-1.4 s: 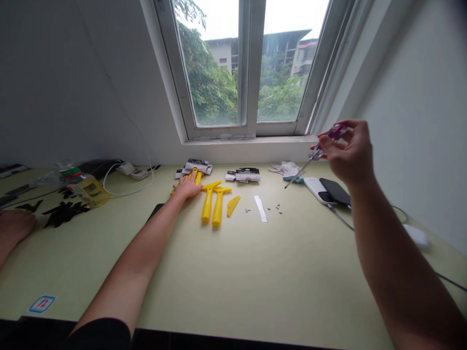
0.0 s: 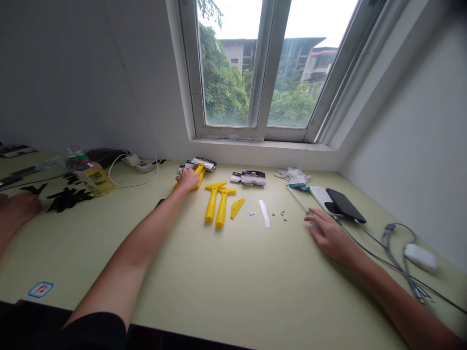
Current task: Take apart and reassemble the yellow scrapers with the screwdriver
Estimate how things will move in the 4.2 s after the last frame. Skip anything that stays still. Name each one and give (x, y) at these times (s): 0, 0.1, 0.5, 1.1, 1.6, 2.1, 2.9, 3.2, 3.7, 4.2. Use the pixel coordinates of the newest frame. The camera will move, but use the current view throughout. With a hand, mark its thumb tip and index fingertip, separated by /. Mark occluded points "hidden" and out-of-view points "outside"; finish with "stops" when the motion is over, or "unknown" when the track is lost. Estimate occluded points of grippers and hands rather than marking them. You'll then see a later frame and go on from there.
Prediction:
purple-handled screwdriver: (305, 209) (305, 210) (313, 215) stops
yellow scraper: (199, 175) (199, 175) (229, 200) (245, 226) (242, 231) (267, 241) (279, 188) (277, 201) (302, 175) (305, 172)
black and white cardboard sleeve: (204, 163) (206, 162) (239, 178) (246, 195) (246, 200) (257, 207) (275, 222) (283, 236) (268, 208) (251, 175)
left hand: (200, 173)/(195, 172) (201, 173)/(196, 173) (238, 202)/(229, 197) (254, 224)/(246, 215) (235, 206)/(233, 199) (246, 212)/(250, 215) (264, 232)/(264, 237) (271, 250)/(272, 257) (259, 209)/(259, 211) (244, 177)/(245, 173)
right hand: (310, 226)/(305, 222) (310, 223)/(305, 221) (262, 191)/(258, 188) (260, 196)/(262, 195) (261, 201)/(257, 201) (264, 198)/(264, 202) (296, 164)/(295, 173) (287, 167)/(288, 177) (341, 150)/(336, 157) (339, 150)/(336, 158)

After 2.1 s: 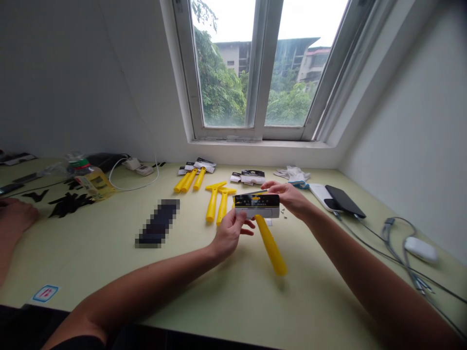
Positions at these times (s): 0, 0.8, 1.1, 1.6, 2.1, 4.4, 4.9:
purple-handled screwdriver: (312, 211) (312, 211) (312, 211) (312, 211) (312, 211) (308, 211) (320, 193)
yellow scraper: (268, 238) (278, 186) (276, 198) (300, 172) (303, 169) (236, 228) (238, 233)
black and white cardboard sleeve: (257, 205) (275, 218) (284, 232) (268, 206) (251, 175) (246, 175) (246, 175)
left hand: (246, 210)/(250, 213) (264, 229)/(264, 234) (271, 246)/(273, 254) (259, 206)/(259, 209) (243, 176)/(244, 173) (238, 210)/(244, 214) (244, 222)/(238, 220)
right hand: (264, 196)/(263, 199) (294, 161)/(293, 170) (284, 164)/(286, 174) (337, 145)/(333, 153) (335, 146)/(332, 154) (308, 221)/(312, 215) unknown

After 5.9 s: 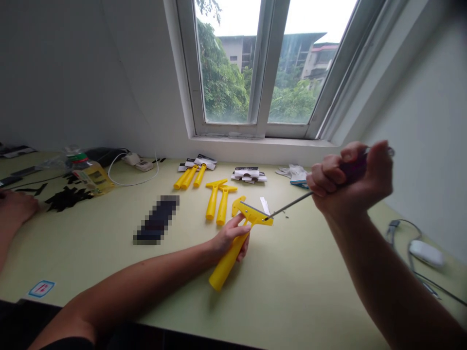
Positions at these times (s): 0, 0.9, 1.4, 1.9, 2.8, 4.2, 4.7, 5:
purple-handled screwdriver: (325, 187) (321, 187) (296, 182) (296, 197) (281, 200) (271, 203) (280, 205) (281, 204)
yellow scraper: (235, 245) (234, 247) (235, 249) (232, 247) (245, 239) (236, 238) stops
small dark screw: (264, 220) (263, 221) (259, 220) (262, 238) (257, 244) hidden hidden hidden
left hand: (251, 228)/(256, 215) (250, 228)/(257, 220) (252, 223)/(254, 224) (254, 239)/(241, 245) (249, 242)/(245, 241) (270, 239)/(270, 238) stops
right hand: (378, 138)/(349, 164) (372, 141)/(340, 167) (295, 168)/(309, 147) (292, 183)/(312, 184) (282, 187)/(277, 170) (279, 191)/(267, 173) (282, 189)/(285, 173) (275, 189)/(278, 171)

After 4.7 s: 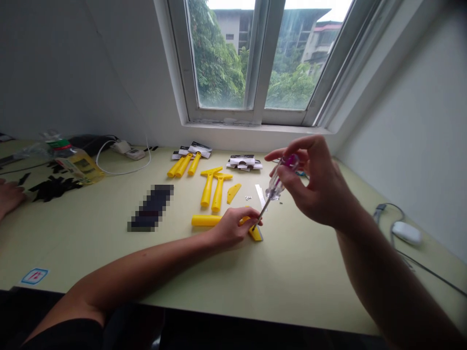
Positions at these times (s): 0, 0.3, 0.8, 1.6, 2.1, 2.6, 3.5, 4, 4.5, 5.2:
purple-handled screwdriver: (274, 191) (275, 190) (268, 186) (267, 186) (273, 186) (271, 186) (284, 186) (287, 189) (290, 192) (268, 191)
small dark screw: hidden hidden hidden hidden hidden hidden (274, 230) (286, 231) (283, 230) (250, 230)
left hand: (259, 220)/(262, 223) (261, 223)/(262, 222) (262, 222)/(263, 224) (261, 221)/(259, 223) (259, 221)/(261, 224) (260, 222)/(264, 223) (246, 226)/(242, 225) stops
right hand: (278, 173)/(282, 156) (271, 173)/(274, 154) (277, 171)/(268, 151) (278, 170)/(266, 149) (276, 170)/(272, 150) (279, 168)/(270, 150) (286, 168)/(274, 156) (289, 171)/(274, 159) (291, 167)/(287, 158) (284, 174)/(275, 154)

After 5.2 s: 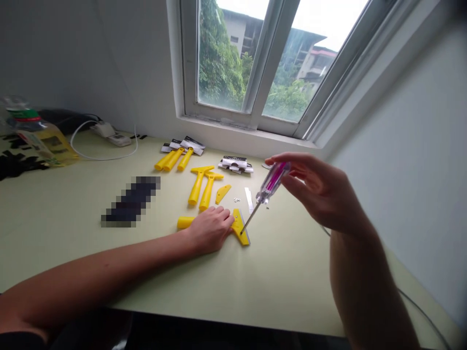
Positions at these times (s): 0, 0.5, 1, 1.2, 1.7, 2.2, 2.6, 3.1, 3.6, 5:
purple-handled screwdriver: (263, 195) (274, 197) (276, 190) (287, 180) (279, 176) (279, 177) (279, 176) (278, 177) (280, 176) (289, 180)
small dark screw: (242, 233) (248, 232) (249, 233) (251, 219) (249, 213) (250, 214) (249, 214) (249, 214) (251, 212) (259, 220)
left hand: (233, 229)/(231, 227) (233, 228)/(229, 227) (233, 230)/(229, 227) (234, 229)/(229, 227) (233, 229)/(234, 222) (233, 229)/(237, 223) (234, 229)/(238, 222) (235, 228)/(236, 224) (234, 229)/(239, 221) (235, 223)/(239, 215)
right hand: (281, 180)/(274, 160) (276, 182)/(279, 168) (285, 180)/(289, 148) (297, 170)/(298, 143) (285, 166)/(288, 143) (285, 165)/(287, 144) (285, 165)/(287, 146) (285, 166)/(287, 147) (286, 165)/(289, 148) (294, 167)/(296, 150)

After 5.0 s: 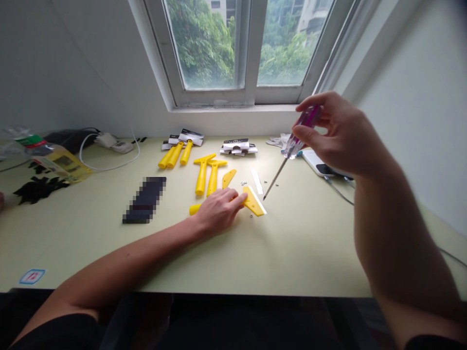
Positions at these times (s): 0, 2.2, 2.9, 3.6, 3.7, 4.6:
purple-handled screwdriver: (290, 149) hidden (306, 133) (272, 151) (272, 151) (260, 158)
left hand: (243, 205)/(246, 197) (266, 183)/(266, 185) (250, 194)/(249, 193) (240, 214)/(248, 208) stops

